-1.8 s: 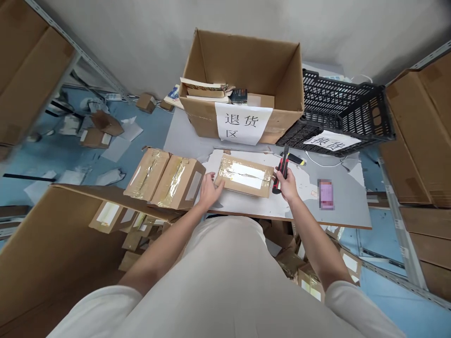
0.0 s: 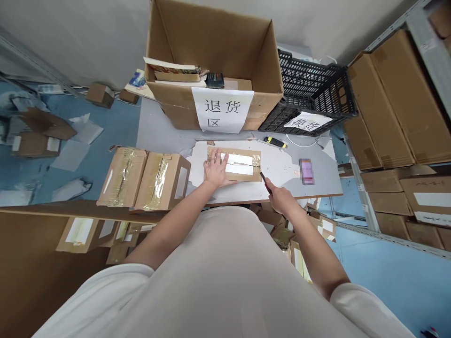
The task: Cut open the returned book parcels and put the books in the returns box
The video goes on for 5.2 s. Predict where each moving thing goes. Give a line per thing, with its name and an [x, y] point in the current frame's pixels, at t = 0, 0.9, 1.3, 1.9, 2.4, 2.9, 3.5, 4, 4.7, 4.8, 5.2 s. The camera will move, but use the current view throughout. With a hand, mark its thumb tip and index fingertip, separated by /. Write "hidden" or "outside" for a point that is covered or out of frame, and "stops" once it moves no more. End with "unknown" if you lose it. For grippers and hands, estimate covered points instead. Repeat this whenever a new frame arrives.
small taped cardboard parcel: [234, 164] [240, 161] [241, 156] [247, 148] [248, 149] [252, 152] [256, 147] [253, 154] [242, 164] [240, 165] [232, 174]
white foam sleeve: hidden hidden [234, 159] [234, 159] [234, 159] [234, 159] [234, 159] [234, 159] [234, 159] [234, 159] [226, 166]
left hand: [234, 179]/[228, 155] [232, 189]/[232, 173] [233, 192]/[232, 173] [212, 181]/[212, 147] [217, 179]/[213, 148] [219, 177]/[216, 149] [227, 160]/[224, 154] [238, 170]/[226, 151] [220, 188]/[209, 150] stops
right hand: [273, 197]/[267, 180] [263, 173]/[268, 162] [247, 147]/[246, 145] [254, 173]/[249, 164] [260, 171]/[255, 168] [266, 164]/[261, 166] [255, 160]/[252, 158] [263, 152]/[262, 143] [255, 167]/[260, 150] [250, 166]/[247, 151] [240, 167]/[235, 157]

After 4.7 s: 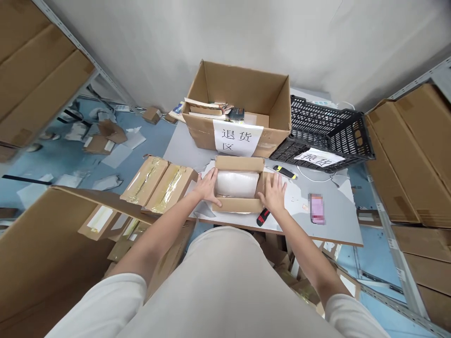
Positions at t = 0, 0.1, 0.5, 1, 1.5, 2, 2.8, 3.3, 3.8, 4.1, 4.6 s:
white foam sleeve: [237, 184] [237, 184] [231, 186] [235, 180] [236, 181] [212, 178] [167, 151] [173, 168] stops
blue, white and yellow book: hidden hidden hidden hidden [239, 215] [227, 209] [264, 182] [223, 184] [237, 179] [245, 184] [260, 203]
left hand: [221, 206]/[218, 169] [221, 205]/[218, 169] [222, 204]/[217, 169] [221, 204]/[217, 169] [224, 188]/[230, 178] [207, 185]/[212, 176] [170, 169]/[161, 149] [191, 163]/[215, 162] [214, 202]/[211, 187] [212, 204]/[215, 200] [230, 218]/[237, 216]
right hand: [257, 192]/[265, 176] [252, 190]/[251, 175] [243, 189]/[240, 180] [256, 182]/[250, 178] [258, 192]/[266, 177] [238, 202]/[242, 197] [276, 212]/[281, 211] [243, 220]/[240, 214] [280, 176]/[280, 162] [275, 172]/[280, 161] [272, 181]/[271, 157]

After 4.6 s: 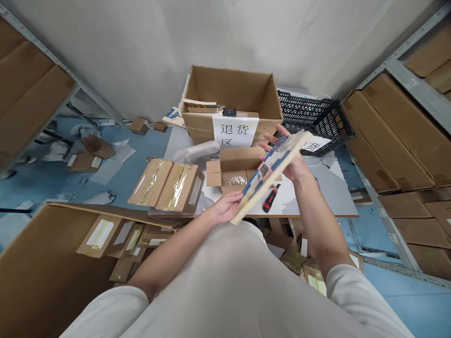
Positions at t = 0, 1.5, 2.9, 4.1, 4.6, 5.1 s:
small taped cardboard parcel: [240, 171] [240, 171] [240, 171] [247, 168] [358, 236] [381, 319]
white foam sleeve: [197, 151] [197, 151] [202, 145] [209, 167] [300, 219] [437, 297]
blue, white and yellow book: [271, 176] [242, 169] [243, 111] [243, 115] stops
left hand: [245, 196]/[250, 195] [235, 187]/[245, 188] [201, 158]/[201, 154] [209, 174]/[218, 178] unknown
right hand: [281, 150]/[275, 135] [265, 146]/[266, 145] [259, 105]/[261, 103] [267, 183]/[268, 181] [369, 272]/[386, 267] outside

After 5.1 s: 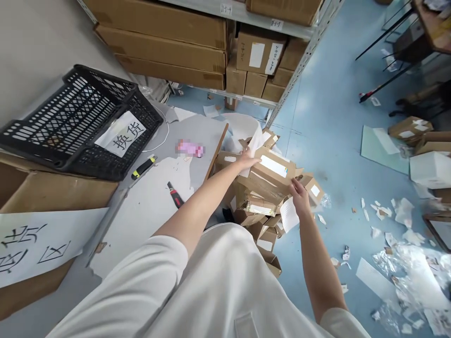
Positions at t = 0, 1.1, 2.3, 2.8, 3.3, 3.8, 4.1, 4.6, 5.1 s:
small taped cardboard parcel: outside outside [124, 248] [134, 242] [132, 245] [140, 245] [142, 244] [129, 250] [133, 246]
left hand: [264, 159]/[250, 146] outside [114, 277]/[101, 274] [137, 271]/[120, 270] [106, 285]/[125, 276] [125, 286]/[130, 274] [149, 279]/[139, 271] [106, 284]/[125, 280] [108, 290]/[126, 274]
right hand: [289, 184]/[291, 177] [86, 297]/[73, 292] [146, 228]/[153, 217] [162, 231]/[157, 216] [146, 220]/[155, 219] [153, 216]/[156, 216] [170, 228]/[160, 220] [133, 222]/[149, 220] [141, 215]/[146, 217]

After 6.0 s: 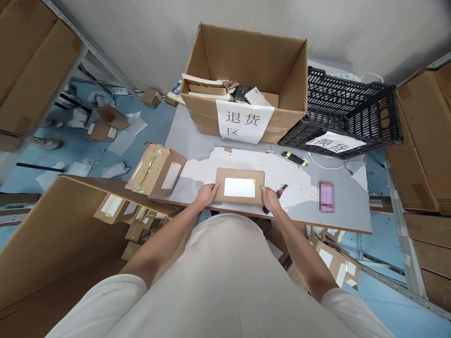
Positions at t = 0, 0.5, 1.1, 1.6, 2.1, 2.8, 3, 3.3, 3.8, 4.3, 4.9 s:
red and black utility knife: [277, 196] [277, 196] [277, 196] [274, 199] [262, 193] [236, 178] [245, 179] [274, 187] [291, 194] [281, 195] [281, 193]
small taped cardboard parcel: [240, 186] [239, 186] [242, 183] [241, 180] [242, 180] [241, 176] stops
left hand: [219, 185]/[216, 195] [213, 192]/[215, 187] [220, 182]/[217, 190] [219, 176]/[219, 182] [229, 195]/[229, 184] [230, 193]/[235, 186] [228, 192]/[235, 187] [228, 189]/[236, 186] [235, 191]/[238, 180] [240, 193]/[239, 166] [244, 189]/[239, 163]
right hand: [261, 187]/[260, 195] [264, 193]/[261, 189] [263, 186]/[261, 190] [269, 191]/[276, 190] unknown

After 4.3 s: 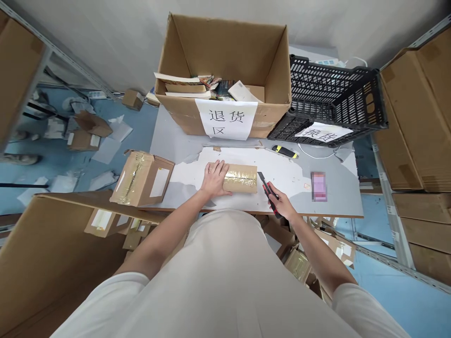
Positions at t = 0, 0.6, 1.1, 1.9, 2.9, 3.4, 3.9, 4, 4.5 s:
red and black utility knife: [269, 194] [271, 192] [269, 199] [248, 182] [250, 202] [261, 168] [270, 187] [270, 188] [273, 191]
small taped cardboard parcel: [232, 178] [231, 176] [234, 177] [229, 170] [233, 173] stops
left hand: [232, 193]/[228, 165] [235, 189]/[228, 163] [235, 189]/[229, 163] [233, 178]/[218, 162] [226, 157]/[226, 148] [214, 182]/[208, 178] [224, 188]/[226, 161] [227, 188]/[226, 161] [230, 187]/[225, 160]
right hand: [268, 194]/[268, 182] [269, 193]/[266, 180] [265, 199]/[263, 185] [248, 177]/[249, 175] [249, 194]/[251, 193] [258, 165]/[261, 162] [265, 188]/[266, 173] [265, 188]/[266, 173] [266, 189]/[260, 178]

